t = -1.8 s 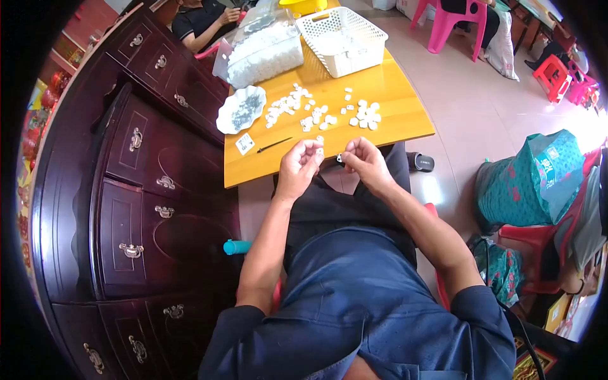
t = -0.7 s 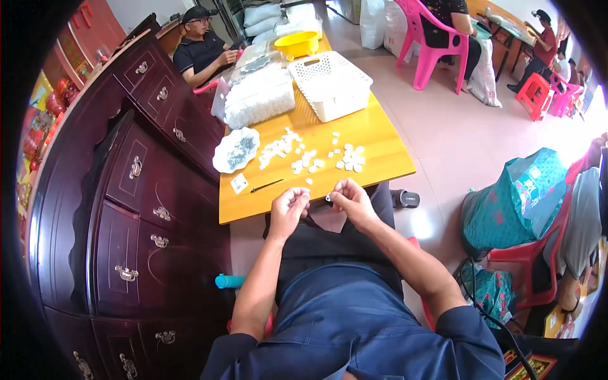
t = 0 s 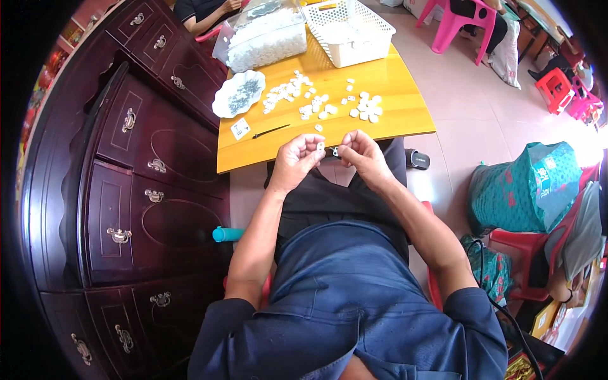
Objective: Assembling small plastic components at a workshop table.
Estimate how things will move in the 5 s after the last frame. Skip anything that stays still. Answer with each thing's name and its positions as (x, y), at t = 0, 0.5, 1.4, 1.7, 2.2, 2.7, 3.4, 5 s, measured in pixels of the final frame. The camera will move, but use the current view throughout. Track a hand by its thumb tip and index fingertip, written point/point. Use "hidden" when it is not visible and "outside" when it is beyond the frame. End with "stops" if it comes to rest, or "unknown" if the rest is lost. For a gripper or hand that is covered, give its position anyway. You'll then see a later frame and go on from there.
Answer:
small white plastic cap: (320, 146) (325, 149) (330, 153) stops
left hand: (322, 151)/(322, 141) (325, 154)/(328, 142) (330, 158)/(334, 148) (331, 157)/(336, 147) (333, 164)/(338, 152) (337, 163)/(335, 148) stops
right hand: (340, 147)/(344, 145) (338, 150)/(343, 148) (338, 153)/(340, 150) (336, 152)/(337, 151) (334, 155)/(331, 158) stops

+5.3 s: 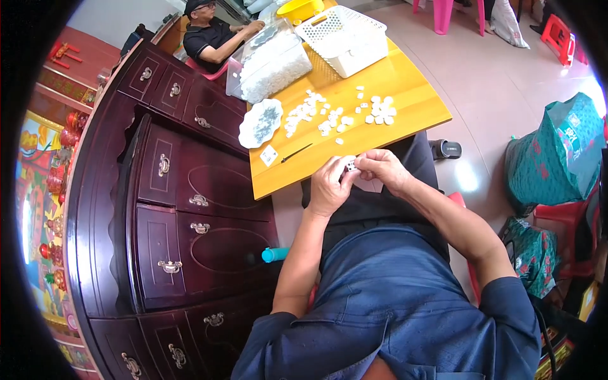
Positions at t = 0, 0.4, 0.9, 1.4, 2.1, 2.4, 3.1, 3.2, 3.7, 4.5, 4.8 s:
white plastic piece with metal pin: (351, 165) (349, 166) (361, 159) (370, 153) (396, 119) stops
small white plastic cap: (351, 165) (348, 166) (360, 159) (369, 152) hidden hidden hidden hidden hidden hidden hidden
left hand: (357, 170)/(353, 160) (356, 168)/(352, 162) (366, 162)/(363, 152) (372, 154)/(372, 145) (267, 129)/(262, 122) (272, 123)/(268, 113) (265, 116)/(264, 115) (269, 112)/(268, 111) (319, 120)/(319, 120) (306, 130)/(307, 125) (310, 145)/(312, 141)
right hand: (357, 161)/(357, 169) (355, 162)/(355, 170) (366, 155)/(366, 164) (376, 151)/(373, 157) (401, 115)/(405, 120) (400, 114)/(405, 117) (355, 129)/(353, 124) (354, 132)/(352, 128) (354, 143)/(354, 137) (353, 133)/(352, 129) (347, 128)/(347, 125)

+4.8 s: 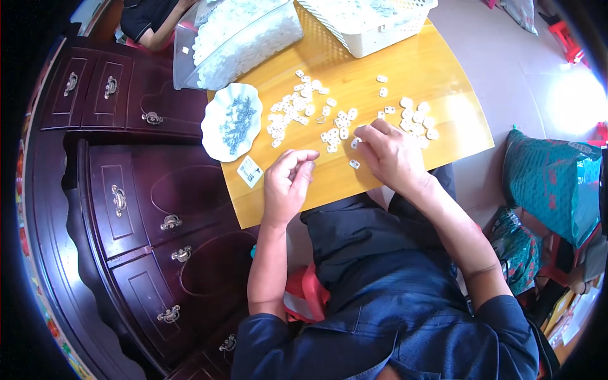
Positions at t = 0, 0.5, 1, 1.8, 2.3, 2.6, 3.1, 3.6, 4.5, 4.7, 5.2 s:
white plastic piece with holes: (368, 133) (368, 133) (366, 132) (388, 169) (387, 171) (384, 172) (383, 174) (388, 168) (390, 164) stops
small white plastic cap: hidden hidden hidden hidden hidden hidden hidden hidden (341, 132) (362, 155) (366, 161)
tiny metal pin: hidden hidden hidden (372, 170) (381, 172) (379, 173) (380, 173) (381, 166) (383, 162) (386, 159) (387, 159)
left hand: (311, 164)/(313, 158) (314, 173)/(316, 167) (318, 171)/(319, 165) (372, 169)/(369, 167) (379, 169)/(376, 168) (378, 169)/(376, 170) (379, 171)/(376, 173) (346, 153)/(343, 144) (342, 141)/(344, 135) (358, 155)/(362, 149) (370, 160)/(370, 154)
right hand: (365, 144)/(364, 138) (373, 136)/(373, 131) (372, 136)/(378, 134) (390, 166)/(388, 166) (389, 170)/(387, 167) (386, 172)/(385, 169) (384, 174)/(384, 172) (389, 168)/(390, 164) (392, 165)/(391, 162) (395, 160)/(394, 159) (396, 162)/(395, 158)

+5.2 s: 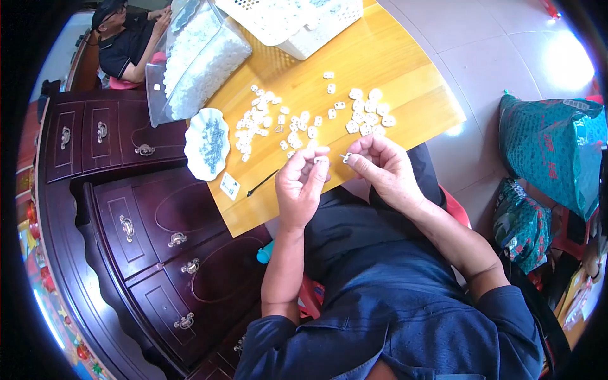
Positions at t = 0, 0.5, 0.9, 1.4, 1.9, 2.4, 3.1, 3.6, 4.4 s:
small white plastic cap: (321, 161) (323, 158) (330, 159) (338, 161) (340, 162) (343, 162) (341, 164) (342, 162) hidden
left hand: (325, 161)/(325, 154) (322, 162)/(322, 150) (326, 162)/(323, 155) (333, 165)/(334, 157) (343, 170)/(341, 151) (346, 167)/(343, 151) (345, 166)/(346, 155) (349, 163)/(347, 152) (348, 162)/(348, 161)
right hand: (352, 157)/(351, 154) (348, 161)/(348, 158) (347, 163)/(347, 160) (347, 162)/(345, 159) (348, 159)/(344, 161) (353, 153)/(347, 159) (353, 157)/(348, 166) stops

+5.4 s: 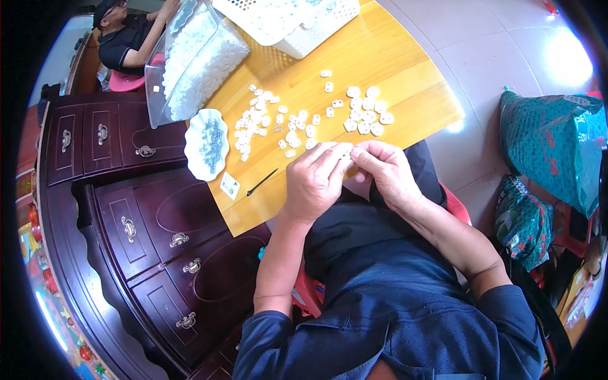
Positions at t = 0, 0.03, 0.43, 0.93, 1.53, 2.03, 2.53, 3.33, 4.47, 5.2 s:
white plastic piece with holes: (348, 156) (348, 156) (348, 157) hidden hidden (341, 117) (341, 117) (341, 117) (347, 149) (343, 152)
left hand: (346, 155)/(347, 147) (347, 155)/(347, 147) (349, 155)/(348, 146) (351, 153)/(351, 145) (339, 130)/(338, 121) (282, 131)/(283, 123) (300, 126)/(298, 124) (304, 122)/(301, 121) (341, 145)/(345, 148) (337, 150)/(334, 155)

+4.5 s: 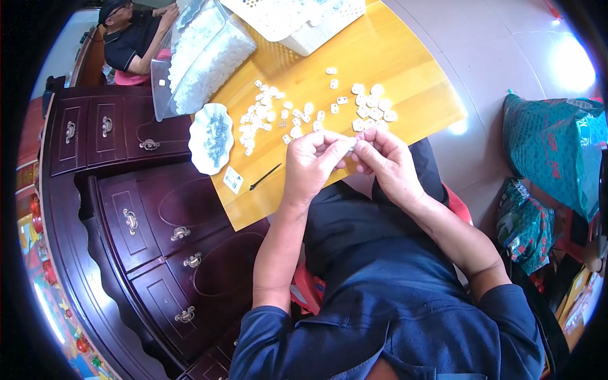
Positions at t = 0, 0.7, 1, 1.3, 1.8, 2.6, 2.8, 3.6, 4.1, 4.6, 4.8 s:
thin black pick tool: (265, 177) (265, 177) (265, 177) (265, 177) (265, 177) (265, 177) (265, 177) (265, 177) (272, 173) (266, 171) (278, 174)
left hand: (345, 140)/(349, 144) (340, 145)/(338, 150) (342, 147)/(339, 152) (347, 151)/(349, 144) (341, 151)/(347, 145) (344, 152)/(350, 141) (342, 158)/(345, 146) (250, 170)/(246, 165) (263, 180)/(259, 173) (263, 182)/(260, 184) (275, 185)/(274, 178)
right hand: (359, 143)/(355, 142) (356, 144)/(351, 151) (357, 142)/(350, 151) (359, 140)/(353, 151) (354, 145)/(350, 155) (358, 143)/(348, 146) (355, 150)/(348, 150) (362, 148)/(352, 140) (358, 146)/(350, 142) (355, 153)/(342, 143) (354, 153)/(341, 145)

